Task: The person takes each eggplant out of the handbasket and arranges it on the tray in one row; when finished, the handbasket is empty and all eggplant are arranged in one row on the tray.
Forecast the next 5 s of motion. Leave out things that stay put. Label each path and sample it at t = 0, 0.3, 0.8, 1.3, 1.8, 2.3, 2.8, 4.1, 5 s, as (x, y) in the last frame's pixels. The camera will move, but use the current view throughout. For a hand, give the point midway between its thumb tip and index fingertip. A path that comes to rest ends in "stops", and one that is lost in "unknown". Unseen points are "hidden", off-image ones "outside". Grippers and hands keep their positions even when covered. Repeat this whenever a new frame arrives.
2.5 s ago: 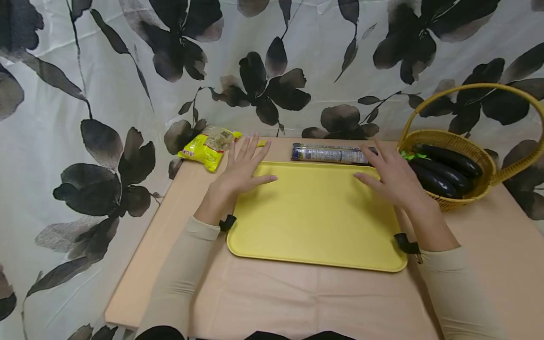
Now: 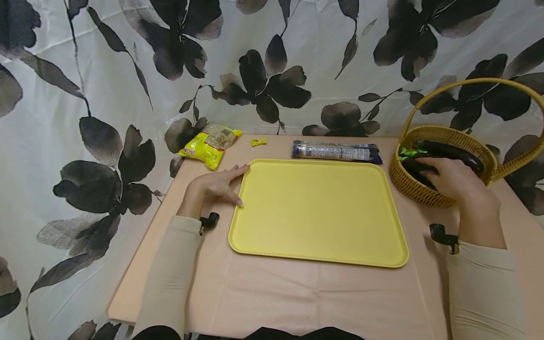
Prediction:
small dark eggplant with green stem: (422, 171) (422, 169) (421, 158) (400, 156) (385, 156) (359, 155) (319, 162) (264, 192) (259, 193)
right hand: (420, 166) (421, 164) (421, 150) (397, 146) (380, 149) (354, 149) (315, 158) (254, 188) (248, 186)

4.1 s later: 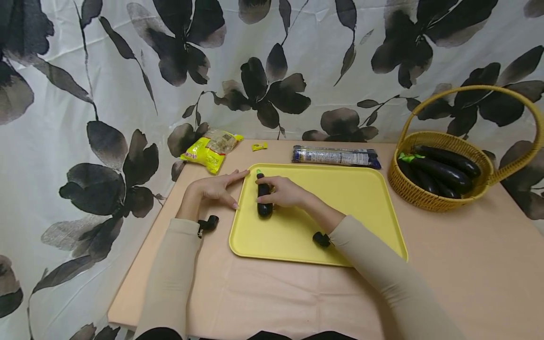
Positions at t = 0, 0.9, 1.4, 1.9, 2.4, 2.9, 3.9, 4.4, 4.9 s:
right hand: (254, 191) (249, 189) (258, 175) (297, 157) (362, 141) (388, 138) (425, 148) (430, 159) (430, 164)

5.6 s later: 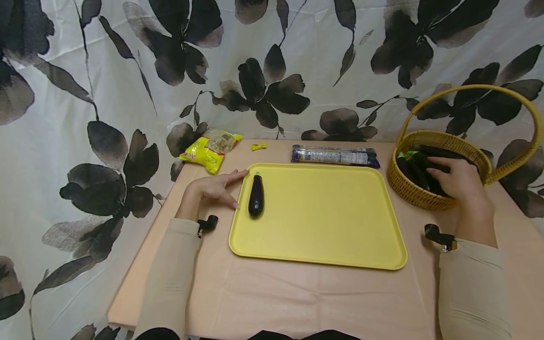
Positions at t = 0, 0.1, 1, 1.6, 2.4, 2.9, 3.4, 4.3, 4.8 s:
small dark eggplant with green stem: (432, 166) (433, 165) (435, 160) (420, 154) (374, 161) (347, 170) (325, 179) (292, 190) (283, 198)
right hand: (430, 161) (431, 159) (431, 151) (419, 143) (371, 147) (342, 156) (317, 169) (281, 181) (271, 190)

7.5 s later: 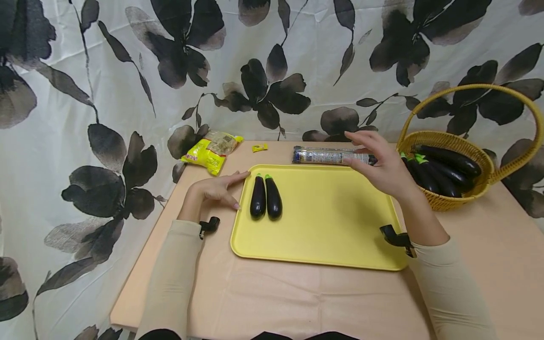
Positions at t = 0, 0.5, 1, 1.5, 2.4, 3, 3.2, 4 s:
long dark purple eggplant: (450, 159) (450, 159) (450, 159) (450, 159) (444, 156) (443, 156) (442, 157) (439, 163)
right hand: (345, 147) (396, 132) (421, 132) (437, 136) (440, 149) stops

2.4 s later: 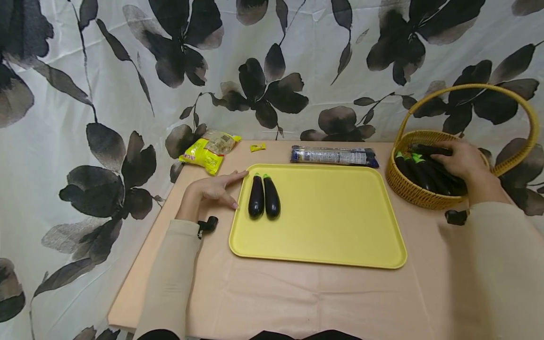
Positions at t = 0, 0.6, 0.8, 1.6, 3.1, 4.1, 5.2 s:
long dark purple eggplant: (440, 152) (439, 152) (439, 153) (436, 158) (408, 154) (369, 159) (326, 180)
right hand: (436, 148) (439, 149) (439, 149) (436, 147) (412, 141) (366, 147) (318, 171)

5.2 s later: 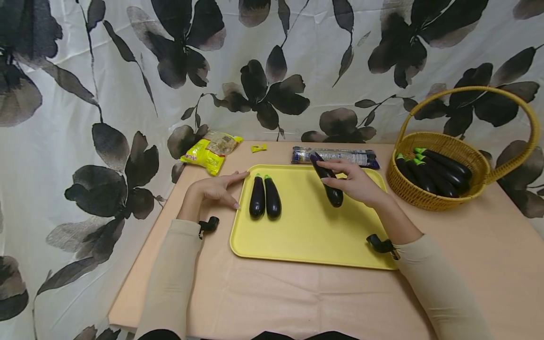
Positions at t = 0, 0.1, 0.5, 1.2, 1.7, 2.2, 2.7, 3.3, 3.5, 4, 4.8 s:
long dark purple eggplant: (328, 180) (323, 180) (308, 185) (295, 195) (290, 198) stops
right hand: (319, 171) (315, 172) (299, 178) (284, 191) (281, 194) (278, 195) (282, 190) (314, 163) (324, 158) (347, 149) (393, 142)

